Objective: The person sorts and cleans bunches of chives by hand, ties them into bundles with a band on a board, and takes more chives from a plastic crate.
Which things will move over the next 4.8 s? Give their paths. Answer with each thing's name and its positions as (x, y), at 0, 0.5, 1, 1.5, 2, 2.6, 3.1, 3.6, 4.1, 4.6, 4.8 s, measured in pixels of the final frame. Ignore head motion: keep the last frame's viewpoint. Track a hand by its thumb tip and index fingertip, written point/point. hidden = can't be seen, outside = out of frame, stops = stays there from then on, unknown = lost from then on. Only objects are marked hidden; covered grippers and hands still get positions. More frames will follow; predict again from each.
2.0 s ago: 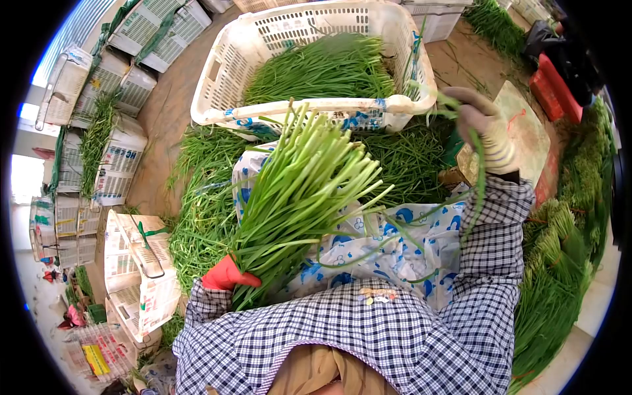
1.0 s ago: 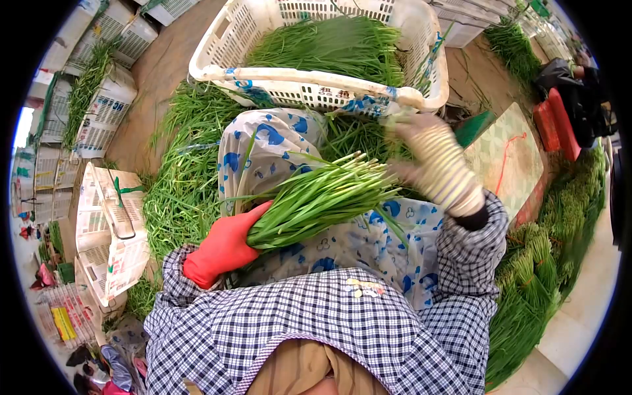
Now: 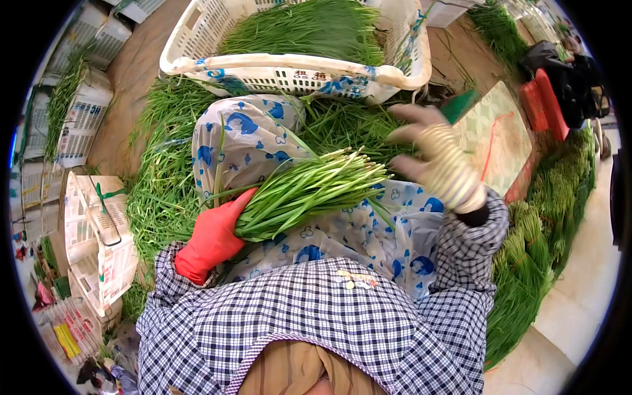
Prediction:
bunch of green chives: (306, 196) (308, 192) (306, 192) (308, 195) (310, 192) (304, 186) (307, 183) (290, 188) (288, 164) (285, 165) (292, 160)
left hand: (256, 232)/(255, 189) (259, 233)/(253, 189) (260, 234)/(255, 190) (258, 234)/(255, 188) (260, 232)/(255, 187) (259, 231)/(251, 186) (257, 233)/(246, 187) (257, 233)/(244, 188) (251, 242)/(255, 198) (250, 248)/(255, 208) (253, 245)/(260, 204)
right hand: (396, 161)/(396, 142) (449, 139)/(436, 144) (414, 257)/(415, 228) (344, 133)/(367, 119) (381, 151)/(402, 142) (360, 174)/(376, 151) (414, 146)/(407, 143) (325, 174)/(326, 162) (416, 159)/(425, 122) (433, 111)/(440, 112) (361, 125)/(375, 115)

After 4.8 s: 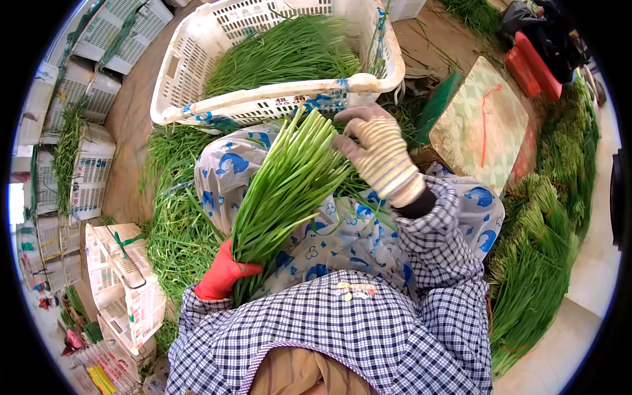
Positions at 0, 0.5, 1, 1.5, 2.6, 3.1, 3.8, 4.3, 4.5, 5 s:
bunch of green chives: (284, 188) (274, 184) (278, 194) (285, 193) (291, 199) (249, 187) (266, 196) (256, 192) (260, 193) (264, 221)
left hand: (262, 272)/(263, 233) (260, 273)/(261, 233) (263, 277)/(264, 237) (266, 275)/(266, 236) (260, 284)/(270, 244) (235, 277)/(248, 248) (245, 283)/(259, 248) (238, 279)/(257, 251) (243, 282)/(260, 249) (217, 240)/(190, 205)
right hand: (336, 144)/(348, 130) (321, 152)/(330, 113) (316, 178)/(300, 151) (315, 163)/(315, 132) (345, 138)/(349, 134) (348, 176)/(353, 139) (318, 151)/(314, 145) (423, 138)/(431, 109) (332, 169)/(323, 129) (302, 138)/(279, 142)

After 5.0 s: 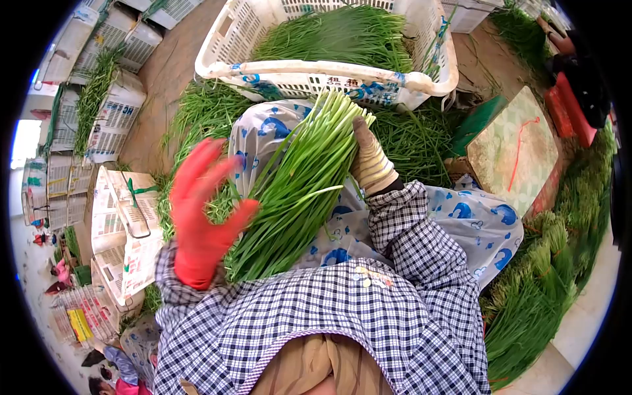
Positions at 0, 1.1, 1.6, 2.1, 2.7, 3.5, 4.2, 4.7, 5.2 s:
bunch of green chives: (298, 190) (310, 181) (312, 187) (309, 190) (482, 96) (298, 211) (356, 208) (357, 214) (359, 207)
left hand: (252, 196)/(234, 153) (348, 132)/(351, 100) (360, 145)/(366, 92) (353, 138)/(356, 98) unknown
right hand: (358, 115)/(330, 115) (368, 128)/(352, 122) (359, 129)/(351, 119) (348, 136)/(341, 124) (610, 140)/(598, 116) (358, 143)/(340, 129) (516, 139)/(475, 91) (386, 158)/(387, 150) (383, 191)/(385, 172)

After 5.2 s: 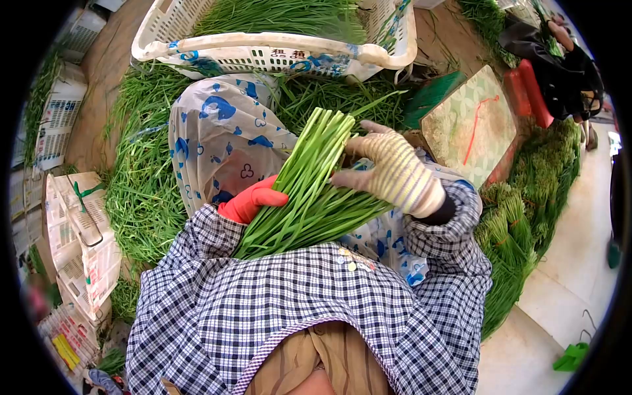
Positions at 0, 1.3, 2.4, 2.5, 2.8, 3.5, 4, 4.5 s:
bunch of green chives: (311, 193) (317, 193) (326, 190) (324, 187) (323, 184) (322, 191) (335, 196) (422, 129)
left hand: (286, 196)/(310, 175) (295, 216)/(321, 182) (291, 209)/(312, 177) (291, 208)/(312, 176) (287, 206)/(309, 173) (278, 212)/(302, 181) (307, 231)/(328, 212) (264, 173)/(279, 138)
right hand: (337, 175)/(337, 154) (329, 135)/(344, 119) (391, 114)/(400, 100) (419, 104)/(426, 84) (475, 173)/(439, 133) (466, 124)/(439, 109) (383, 180)/(354, 120) (574, 141)/(576, 120)

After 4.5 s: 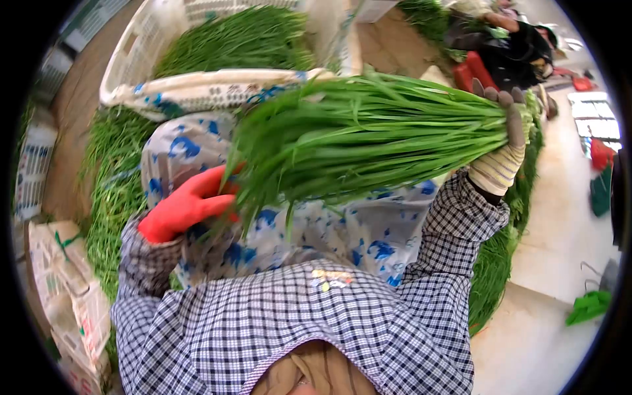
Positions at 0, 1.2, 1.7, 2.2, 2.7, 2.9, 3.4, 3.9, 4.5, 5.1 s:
bunch of green chives: (370, 138) (311, 25) (269, 85) (275, 91) (276, 98) (276, 97) (275, 91) stops
left hand: (234, 202)/(244, 169) (262, 138)/(319, 134) (259, 165)/(284, 156) (301, 166)/(311, 158) (298, 167)/(309, 163) (294, 168)/(309, 167) (300, 165)/(308, 156) (304, 168)/(312, 157) (298, 161)/(308, 155) (294, 167)/(304, 159)
right hand: (516, 111)/(515, 92) (270, 140)/(248, 133) (257, 161)/(245, 126) (344, 108)/(343, 96) (311, 139)/(320, 117) (316, 136)/(317, 112) (303, 109)/(307, 105) (302, 103)/(315, 109) (328, 127)/(328, 123) (313, 143)/(332, 138)

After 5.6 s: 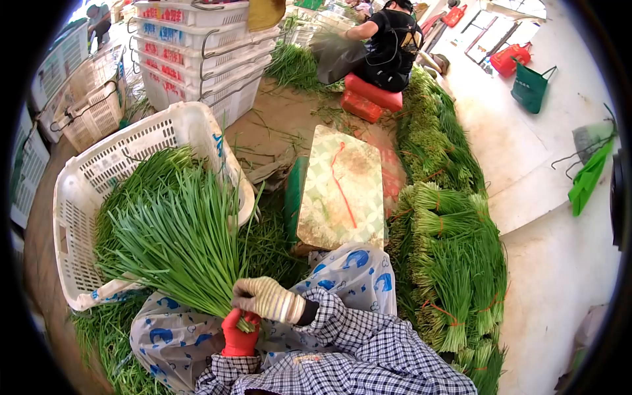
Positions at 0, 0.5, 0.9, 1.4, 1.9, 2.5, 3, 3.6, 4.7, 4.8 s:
bunch of green chives: (188, 245) (187, 247) (188, 250) (183, 259) (181, 259) (186, 258) (188, 258) stops
left hand: (235, 308)/(242, 305) (233, 307)/(245, 303) (241, 306)/(247, 298) (253, 314)/(251, 305) (238, 303)/(244, 296) (228, 301)/(245, 290) (228, 297)/(245, 289) (225, 305)/(249, 287) (238, 308)/(247, 299) (237, 307)/(247, 298)
right hand: (233, 302)/(237, 298) (254, 345)/(256, 339) (293, 321)/(288, 314) (207, 289)/(211, 274) (196, 256)/(200, 248) (232, 291)/(229, 288) (257, 318)/(254, 310) (264, 287)/(262, 285) (250, 251)/(259, 219) (269, 302)/(268, 284)

